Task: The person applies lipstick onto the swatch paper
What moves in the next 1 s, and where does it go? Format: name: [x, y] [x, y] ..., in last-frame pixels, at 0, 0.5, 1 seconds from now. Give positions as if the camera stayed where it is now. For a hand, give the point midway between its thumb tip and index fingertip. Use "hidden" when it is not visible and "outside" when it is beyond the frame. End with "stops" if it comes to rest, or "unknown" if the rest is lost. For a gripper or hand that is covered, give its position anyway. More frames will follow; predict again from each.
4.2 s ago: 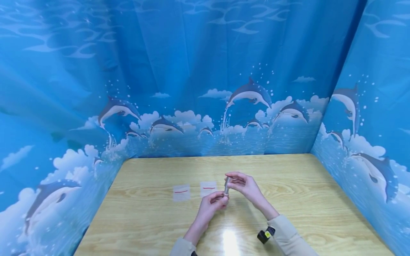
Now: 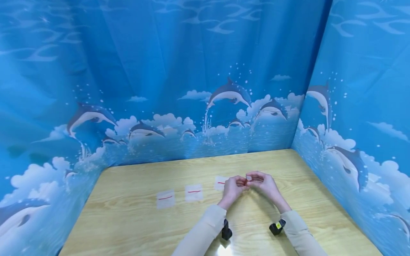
left hand: [248, 185] [246, 184] [236, 182]

